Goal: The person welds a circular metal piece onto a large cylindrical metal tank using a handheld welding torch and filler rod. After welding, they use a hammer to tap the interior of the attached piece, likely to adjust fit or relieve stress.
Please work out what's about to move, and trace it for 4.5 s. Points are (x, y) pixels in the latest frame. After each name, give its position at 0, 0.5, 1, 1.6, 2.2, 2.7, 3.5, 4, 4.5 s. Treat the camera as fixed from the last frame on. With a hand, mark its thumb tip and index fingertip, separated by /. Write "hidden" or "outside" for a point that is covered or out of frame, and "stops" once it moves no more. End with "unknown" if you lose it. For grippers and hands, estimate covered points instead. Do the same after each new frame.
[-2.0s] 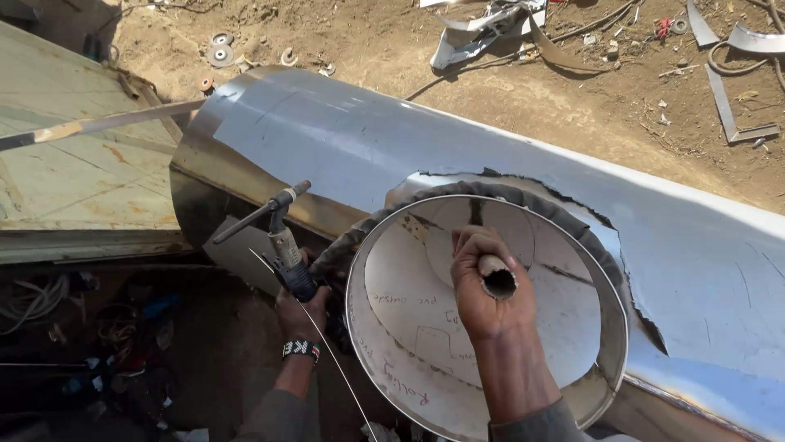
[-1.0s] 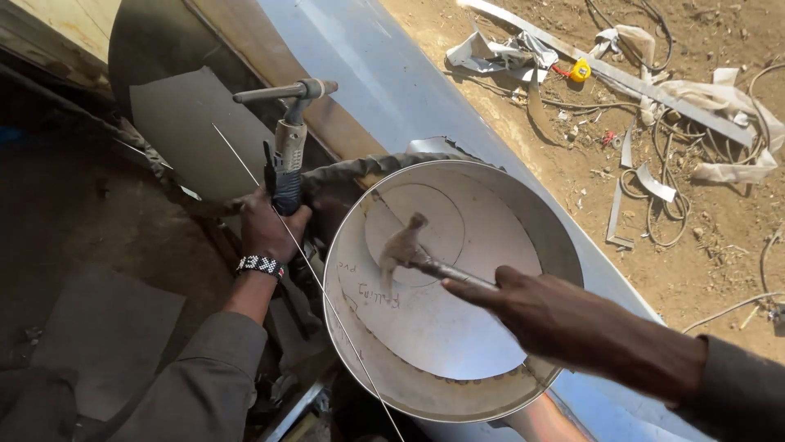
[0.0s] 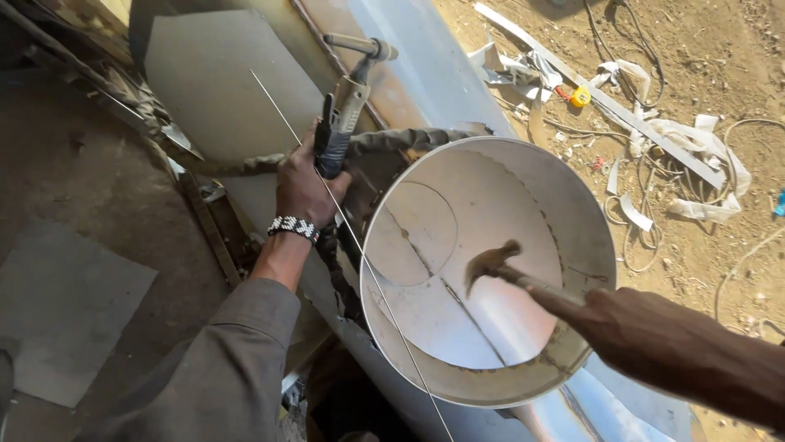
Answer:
claw hammer with metal handle: (521, 280) (502, 274) (549, 282) (506, 275) (536, 324) (525, 262) (527, 259) hidden hidden
thin filler rod: (361, 248) (361, 252) (360, 253) (364, 256) (356, 252) (363, 254) (360, 259) (354, 262) (349, 264)
left hand: (342, 172)/(314, 118) (345, 176)/(319, 122) (345, 180)/(321, 126) (339, 176)/(317, 123) (345, 179)/(313, 123) (347, 181)/(319, 124) (344, 182)/(315, 125) (330, 186)/(316, 134) (336, 188)/(309, 127)
right hand: (602, 319)/(520, 284) (614, 320)/(521, 286) (640, 307)/(550, 284) (597, 320)/(551, 332) (595, 312)/(554, 299) (593, 298)/(553, 266) (598, 298)/(558, 288) unknown

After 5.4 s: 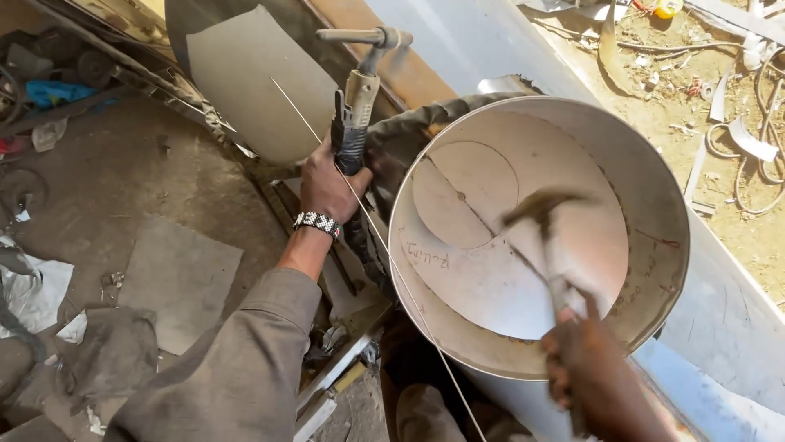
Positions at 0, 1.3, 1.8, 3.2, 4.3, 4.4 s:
claw hammer with metal handle: (552, 264) (482, 285) (544, 250) (507, 205) (565, 240) (563, 240)
TIG welding torch: (358, 102) (338, 112) (335, 122) (328, 114) (328, 93) (351, 82)
thin filler rod: (389, 253) (354, 254) (342, 251) (323, 233) (345, 229) (362, 216)
left hand: (364, 172)/(351, 140) (358, 179)/(343, 167) (356, 184)/(336, 171) (345, 190)/(325, 178) (357, 167)/(345, 145) (368, 158)/(357, 119)
right hand: (558, 315)/(548, 293) (501, 316)/(487, 290) (522, 289)/(514, 260) (480, 216)/(483, 240) (584, 302)/(580, 290) (611, 322)/(596, 284)

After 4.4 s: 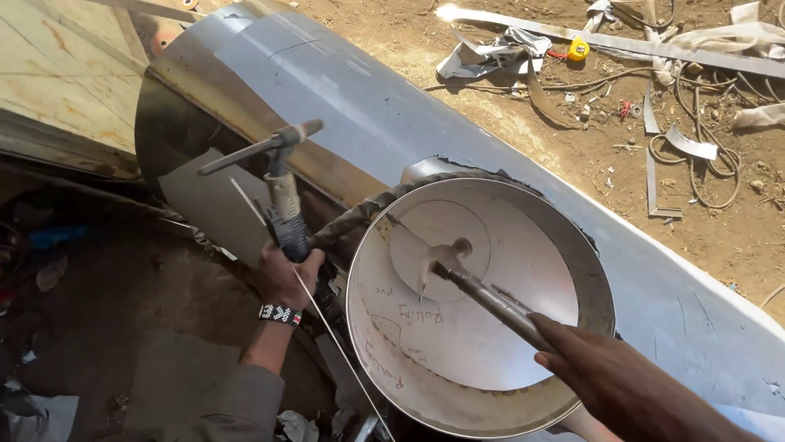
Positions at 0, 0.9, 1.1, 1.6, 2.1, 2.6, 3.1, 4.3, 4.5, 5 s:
claw hammer with metal handle: (483, 295) (495, 309) (545, 254) (511, 327) (556, 350) (528, 312) (524, 282) (488, 333) (467, 368) (460, 346)
TIG welding torch: (283, 198) (305, 177) (311, 181) (309, 183) (315, 197) (316, 201) (318, 204) (305, 208) (299, 208) (305, 212)
thin filler rod: (316, 307) (345, 293) (347, 298) (356, 309) (370, 327) (372, 329) (378, 338) (357, 337) (349, 336) (351, 341)
left hand: (311, 255)/(297, 224) (327, 244)/(315, 241) (328, 246)/(315, 240) (330, 246)/(317, 237) (330, 255)/(319, 242) (328, 256)/(316, 241) (324, 264)/(313, 249) (316, 266)/(307, 253) stops
right hand: (537, 363)/(521, 329) (571, 339)/(538, 342) (594, 307)/(574, 310) (574, 399)/(542, 377) (633, 340)/(609, 352) (601, 323)/(540, 307) (592, 297)/(564, 286) (516, 406)/(505, 400) (504, 406)/(494, 398) (451, 402)/(444, 383)

